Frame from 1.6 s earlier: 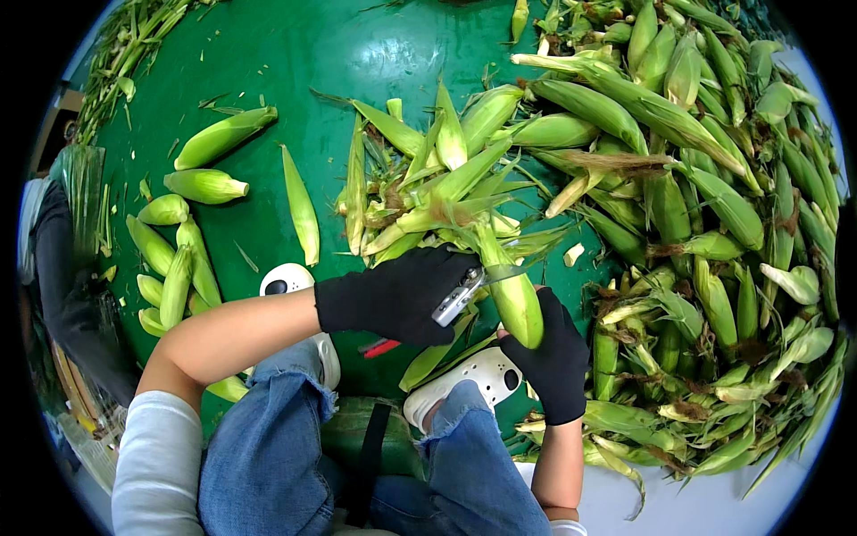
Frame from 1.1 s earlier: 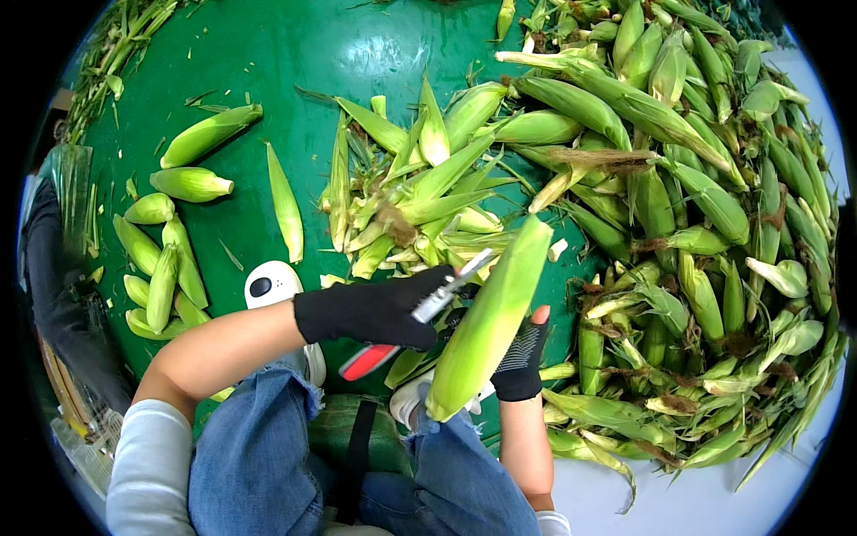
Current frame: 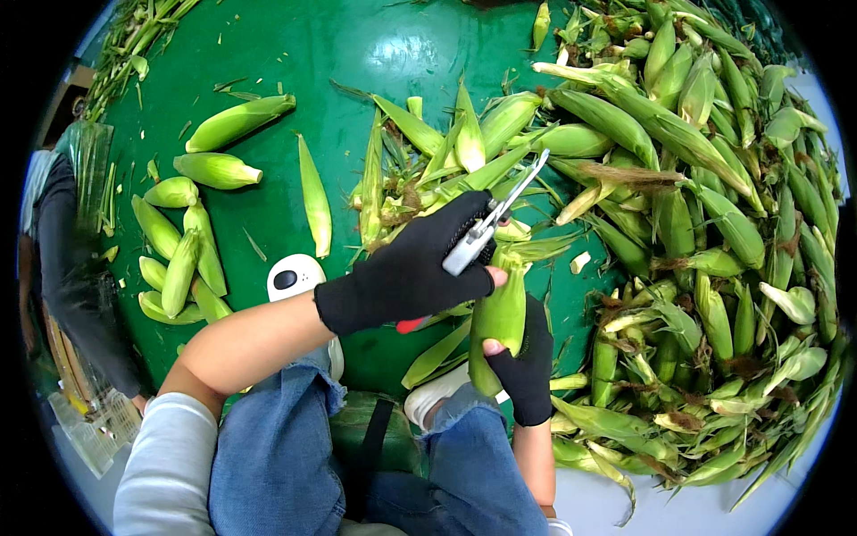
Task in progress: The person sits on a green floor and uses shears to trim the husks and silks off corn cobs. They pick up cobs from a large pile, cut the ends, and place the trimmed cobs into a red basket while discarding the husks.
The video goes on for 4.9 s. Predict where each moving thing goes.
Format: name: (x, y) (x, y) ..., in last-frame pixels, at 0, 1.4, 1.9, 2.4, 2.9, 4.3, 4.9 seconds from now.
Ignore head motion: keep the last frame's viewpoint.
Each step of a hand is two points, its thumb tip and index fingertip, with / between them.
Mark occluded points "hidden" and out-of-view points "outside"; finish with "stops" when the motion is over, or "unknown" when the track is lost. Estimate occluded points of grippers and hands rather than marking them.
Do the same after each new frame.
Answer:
red-handled pruning shears: (470, 247) (398, 281) (450, 212) (402, 281) (154, 261) (476, 288) (463, 315)
green corn cob: (499, 322) (498, 319) (467, 341) (380, 309) (176, 257) (189, 297) (189, 297)
green corn cob: (604, 370) (604, 370) (604, 370) (604, 370) (604, 370) (544, 304) (561, 328)
left hand: (492, 285)/(500, 221) (402, 319)/(414, 255) (442, 251)/(454, 198) (399, 323)/(398, 254) (161, 299)/(141, 276) (492, 327)/(495, 271) (479, 336)/(474, 320)
right hand: (485, 342)/(512, 296) (571, 304)/(543, 271) (526, 296)/(493, 282) (567, 309)/(553, 280) (490, 319)/(508, 302) (589, 320)/(575, 284) (598, 340)/(592, 316)

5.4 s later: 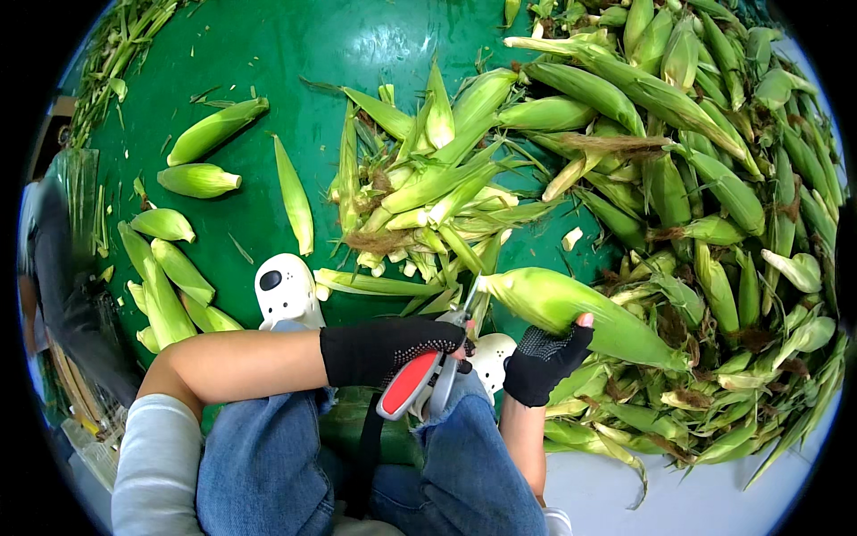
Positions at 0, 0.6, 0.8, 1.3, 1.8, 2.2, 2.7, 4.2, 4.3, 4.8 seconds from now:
red-handled pruning shears: (449, 335) (456, 295) (440, 274) (473, 305) (396, 238) (153, 299) (326, 239) (381, 284) (426, 302) (399, 266)
green corn cob: (576, 314) (515, 284) (513, 292) (508, 307) (425, 245) (187, 301) hidden hidden hidden hidden
pale green corn cob: hidden hidden hidden hidden hidden hidden (621, 343) (605, 318) (582, 313) (545, 314)
left hand: (453, 353)/(469, 344) (442, 328)/(470, 258) (419, 294)/(441, 244) (468, 332)/(486, 254) (411, 290)/(410, 201) (150, 324)/(146, 284) (326, 292)/(332, 215) (414, 293)/(408, 270) (445, 334)/(437, 284) (427, 280)/(440, 248)
right hand: (577, 321)/(583, 303) (505, 343)/(538, 290) (507, 346)/(537, 290) (517, 308)/(511, 269) (470, 296)/(469, 258) (628, 342)/(644, 333) (680, 321)/(655, 329) (618, 338)/(614, 302) (608, 330)/(595, 298) (601, 315)/(569, 279)

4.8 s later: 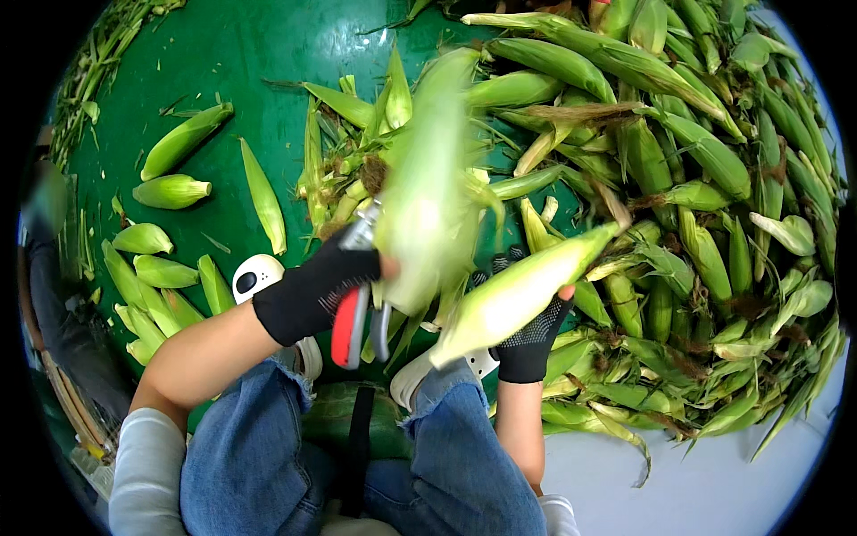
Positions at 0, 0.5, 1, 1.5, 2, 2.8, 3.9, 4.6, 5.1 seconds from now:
red-handled pruning shears: (362, 255) (420, 320) (418, 280) (413, 216) (400, 207) (373, 221) (365, 269) (238, 278) (275, 307)
pale green corn cob: (522, 292) (560, 284) (488, 259) (473, 277) (461, 257) (460, 265) (424, 278) (444, 265) (341, 300)
left hand: (389, 266)/(403, 233) (429, 341)/(438, 342) (409, 317)/(434, 239) (433, 255)/(439, 194) (432, 228)/(434, 188) (398, 271)/(414, 207) (402, 316)/(412, 227) (258, 276)/(254, 238) (307, 315)/(366, 254)
right hand: (581, 289)/(545, 254) (580, 293)/(571, 268) (484, 316)/(520, 259) (463, 317)/(493, 261) (418, 291)/(462, 240) (421, 309)/(451, 242) (553, 207)/(519, 165) (450, 291)/(429, 276) (406, 378)/(407, 315)

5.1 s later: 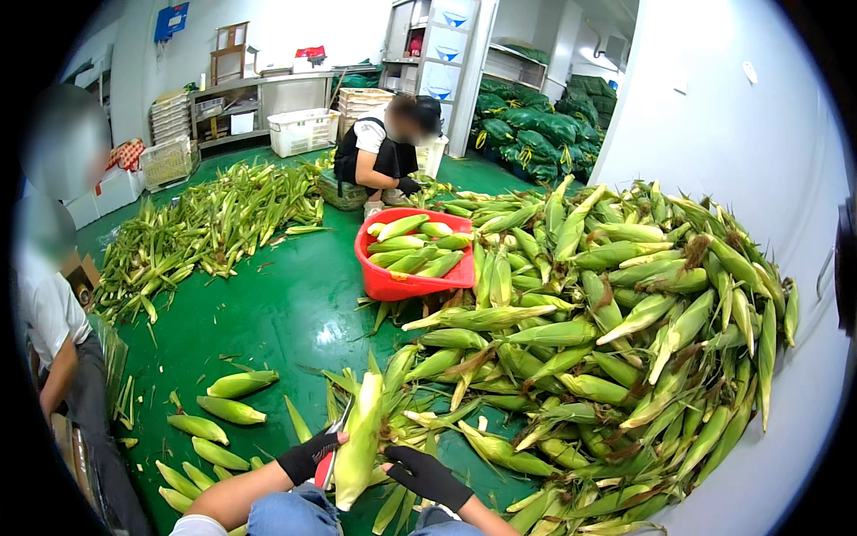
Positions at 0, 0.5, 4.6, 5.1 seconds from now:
red-handled pruning shears: (331, 442) (350, 427) (287, 464) (292, 465)
pale green corn cob: (359, 440) (376, 427) hidden hidden
left hand: (348, 435)/(367, 430) (373, 428)/(378, 417) (281, 447)/(286, 448) (288, 455)/(292, 449)
right hand: (387, 468)/(386, 450) (413, 467)/(416, 448) unknown

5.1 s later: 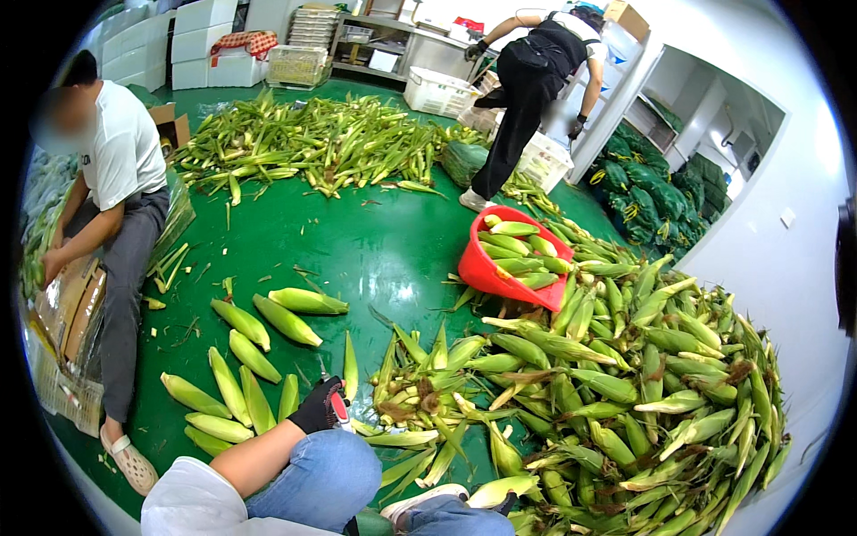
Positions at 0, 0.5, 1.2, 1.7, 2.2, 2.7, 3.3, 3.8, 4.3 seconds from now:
red-handled pruning shears: (336, 402) (335, 396) (370, 428) (381, 421) (445, 454) (417, 451) (443, 450) (427, 420) (440, 449)
pale green corn cob: hidden (491, 442) (455, 401) stops
green corn cob with brown silk: (505, 453) (505, 453) (505, 453) (508, 456) (517, 451) (521, 441) (501, 431) (510, 448) (517, 442)
left hand: (339, 391)/(343, 387) (346, 393)/(345, 374) (377, 439)/(380, 421) (386, 435)/(384, 419) (452, 466)/(456, 461) (433, 454)/(428, 456) (438, 461)/(449, 436) (430, 441)/(427, 408) (449, 457)/(449, 454)

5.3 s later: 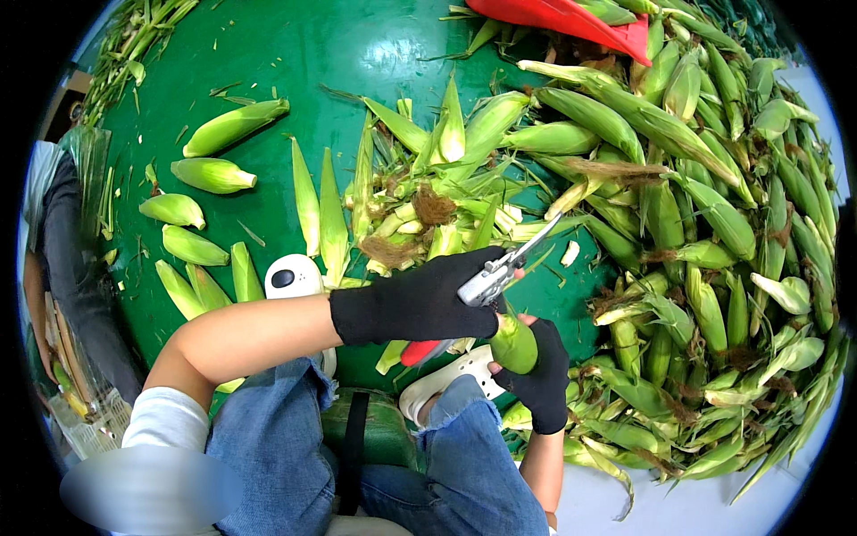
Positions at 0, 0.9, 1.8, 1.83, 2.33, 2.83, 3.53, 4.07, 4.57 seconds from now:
red-handled pruning shears: (487, 283) (510, 320) (480, 260) (480, 254) (450, 249) (438, 267) (451, 306) (445, 287) (465, 264)
green corn cob with brown silk: (513, 342) (542, 384) (531, 311) (534, 313) (513, 312) (489, 342) (494, 353) (489, 354) (518, 335)
left hand: (495, 328)/(519, 277) (526, 376)/(547, 322) (504, 307)/(513, 267) (501, 298)/(510, 263) (458, 298)/(481, 250) (438, 329)/(472, 274) (448, 360)/(496, 306) (444, 342)/(485, 296) (482, 328)/(502, 273)
right hand: (491, 364)/(521, 320) (545, 337)/(543, 289) (536, 333)/(546, 329) (540, 334)/(547, 327) (544, 329)/(570, 290) (530, 340)/(526, 326) (475, 376)/(521, 353) (518, 372)/(533, 350) (504, 373)/(567, 301)

